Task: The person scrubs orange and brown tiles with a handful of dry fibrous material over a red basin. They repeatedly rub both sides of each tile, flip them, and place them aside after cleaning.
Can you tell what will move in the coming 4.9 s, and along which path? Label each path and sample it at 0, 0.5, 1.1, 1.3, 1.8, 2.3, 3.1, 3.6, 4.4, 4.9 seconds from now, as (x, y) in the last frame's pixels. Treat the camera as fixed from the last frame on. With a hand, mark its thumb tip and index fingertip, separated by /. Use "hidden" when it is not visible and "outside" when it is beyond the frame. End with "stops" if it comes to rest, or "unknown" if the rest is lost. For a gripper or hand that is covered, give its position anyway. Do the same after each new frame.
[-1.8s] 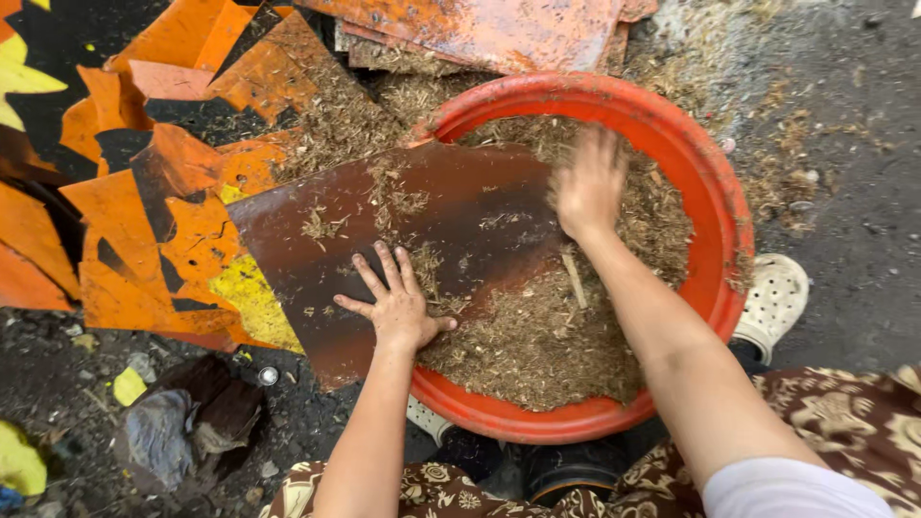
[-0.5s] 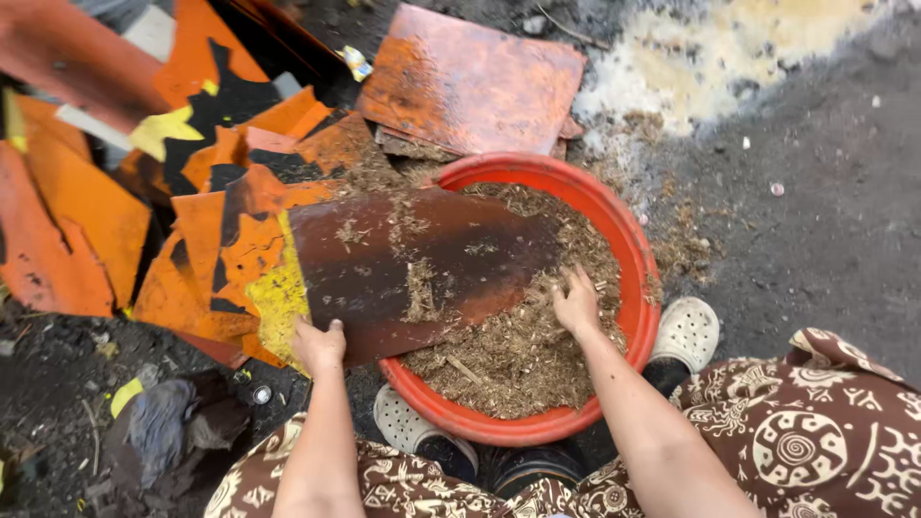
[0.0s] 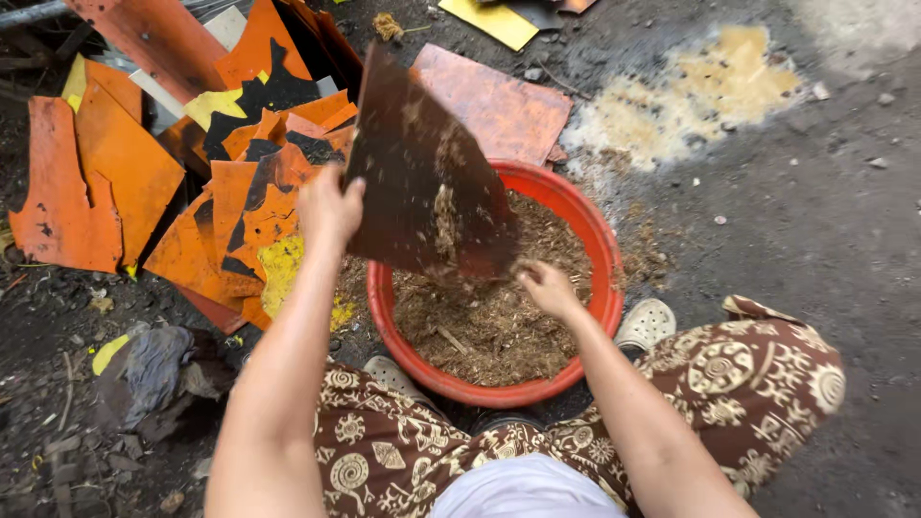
broken orange and brown tile: (429, 180) (489, 180) (500, 143) (562, 49) (477, 236) (481, 116) (369, 219) (379, 220) (391, 205) (383, 211)
left hand: (361, 182)/(342, 176) (452, 147)/(445, 138) (444, 119)/(444, 96) (428, 92)/(453, 71) (448, 316)/(455, 295) (393, 149)/(397, 140) (288, 246)/(277, 244) (371, 276)/(308, 233) (447, 261)/(409, 209) (447, 263)/(405, 210)
right hand: (524, 275)/(524, 259) (623, 155)/(617, 155) (669, 20)/(649, 38) outside (557, 297)/(559, 286) (580, 173)/(579, 157) (531, 281)/(556, 258) (483, 230)/(493, 210) (490, 237)/(509, 224) (497, 226)/(516, 208)

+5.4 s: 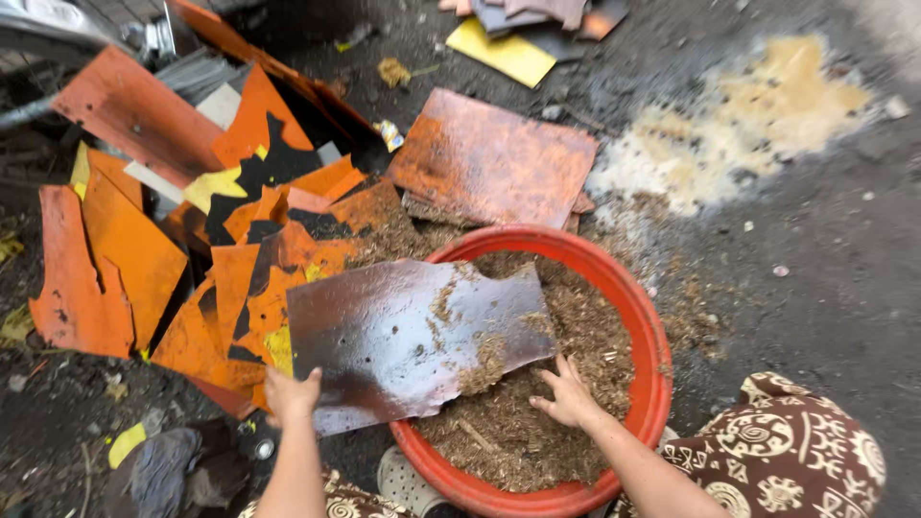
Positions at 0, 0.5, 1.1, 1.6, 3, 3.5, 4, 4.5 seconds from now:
broken orange and brown tile: (414, 340) (390, 343) (363, 306) (329, 226) (502, 281) (523, 307) (526, 306) (491, 272)
left hand: (326, 371)/(287, 365) (338, 379)/(308, 391) (291, 356)/(316, 355) (273, 255)/(270, 243) (412, 347)/(405, 343) (448, 340)/(438, 342) (483, 379)/(452, 368) (455, 377)/(420, 378)
right hand: (533, 396)/(538, 366) (544, 388)/(550, 357) (535, 380)/(539, 359) (505, 184)/(514, 170) (564, 374)/(558, 358) (587, 380)/(589, 372) (593, 349)/(602, 350) (571, 347)/(591, 344)

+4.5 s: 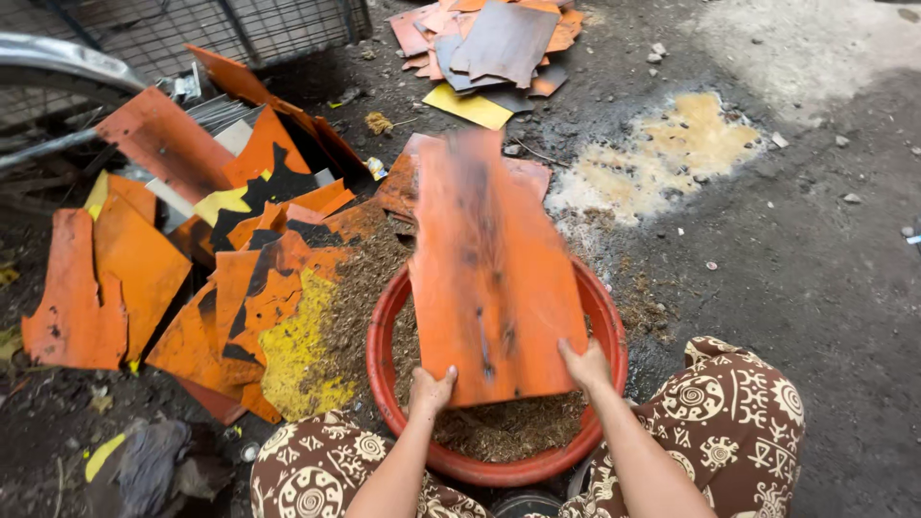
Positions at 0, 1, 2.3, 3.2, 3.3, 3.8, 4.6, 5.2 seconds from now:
broken orange and brown tile: (492, 281) (516, 271) hidden hidden hidden hidden hidden hidden
rectangular orange tile: (410, 180) (410, 180) (410, 180) (410, 180) (410, 180) (451, 172) (456, 151) (480, 220)
left hand: (455, 374)/(421, 377) (461, 341)/(450, 314) (442, 371)/(425, 361) (470, 321)/(406, 333) (471, 325)/(406, 337) (466, 328)/(405, 345) (464, 334)/(402, 350) (436, 349)/(419, 349)
right hand: (560, 347)/(577, 349) (597, 310)/(597, 314) (520, 316)/(513, 289) (545, 202)/(547, 200) (543, 205)/(548, 203) (530, 192)/(538, 200) (522, 146)/(519, 144) (527, 305)/(528, 301)

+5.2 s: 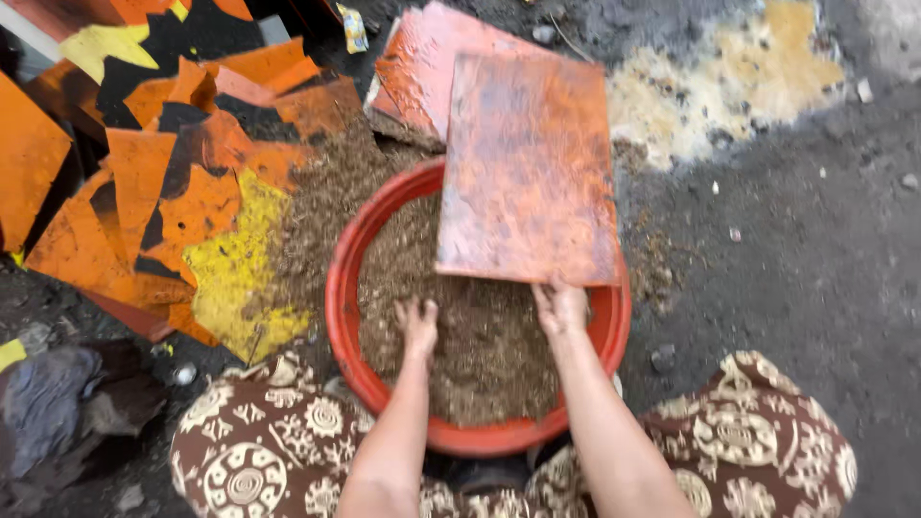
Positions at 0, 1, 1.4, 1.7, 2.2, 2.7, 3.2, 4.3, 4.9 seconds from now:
rectangular orange tile: (528, 170) (554, 225) (554, 225) (554, 225) (554, 225) (537, 203) (545, 171) (533, 165) (536, 170)
handful of brown sawdust: hidden hidden (494, 393) (509, 325) (559, 197) (542, 183) (499, 205) (503, 231) (533, 242)
left hand: (435, 302)/(413, 294) (475, 338)/(435, 332) (492, 355)/(463, 347) (508, 299)/(480, 277) (467, 288)/(453, 270) (483, 298)/(425, 259) (506, 293)/(451, 262) (482, 311)/(465, 307) (478, 314)/(474, 318)
right hand: (554, 266)/(555, 258) (503, 356)/(547, 347) (499, 362)/(509, 356) (536, 298)/(535, 285) (588, 260)/(585, 242) (571, 218)/(600, 191) (488, 220)/(493, 193) (494, 249)/(480, 239) (515, 252)/(505, 238)

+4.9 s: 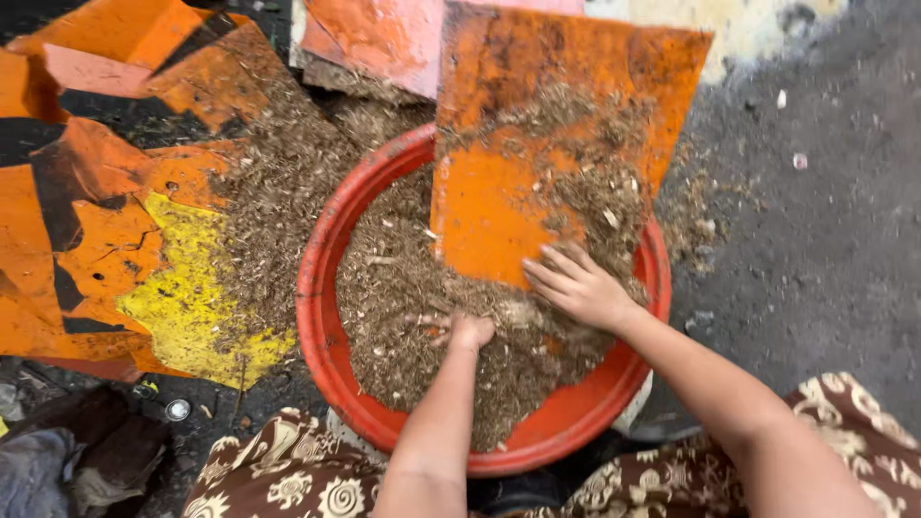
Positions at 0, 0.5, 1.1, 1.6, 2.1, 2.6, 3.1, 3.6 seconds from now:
rectangular orange tile: (554, 165) (555, 175) (557, 173) (565, 175) (563, 183) (551, 179) (560, 189) (572, 237)
handful of brown sawdust: (564, 292) (567, 254) (612, 216) (597, 194) (565, 251) (523, 270) (506, 346) (598, 343)
left hand: (495, 322)/(490, 322) (488, 321)/(489, 306) (481, 331)/(477, 319) (486, 333)/(477, 309) (488, 343)/(453, 310) (463, 345)/(445, 330) (450, 357)/(429, 332) (439, 345)/(427, 331)
right hand: (539, 289)/(523, 273) (532, 263)/(507, 246) (543, 240)/(552, 200) (533, 221)/(540, 176) (523, 271)/(516, 233) (502, 294)/(480, 262) (491, 344)/(454, 321) (571, 348)/(587, 311)

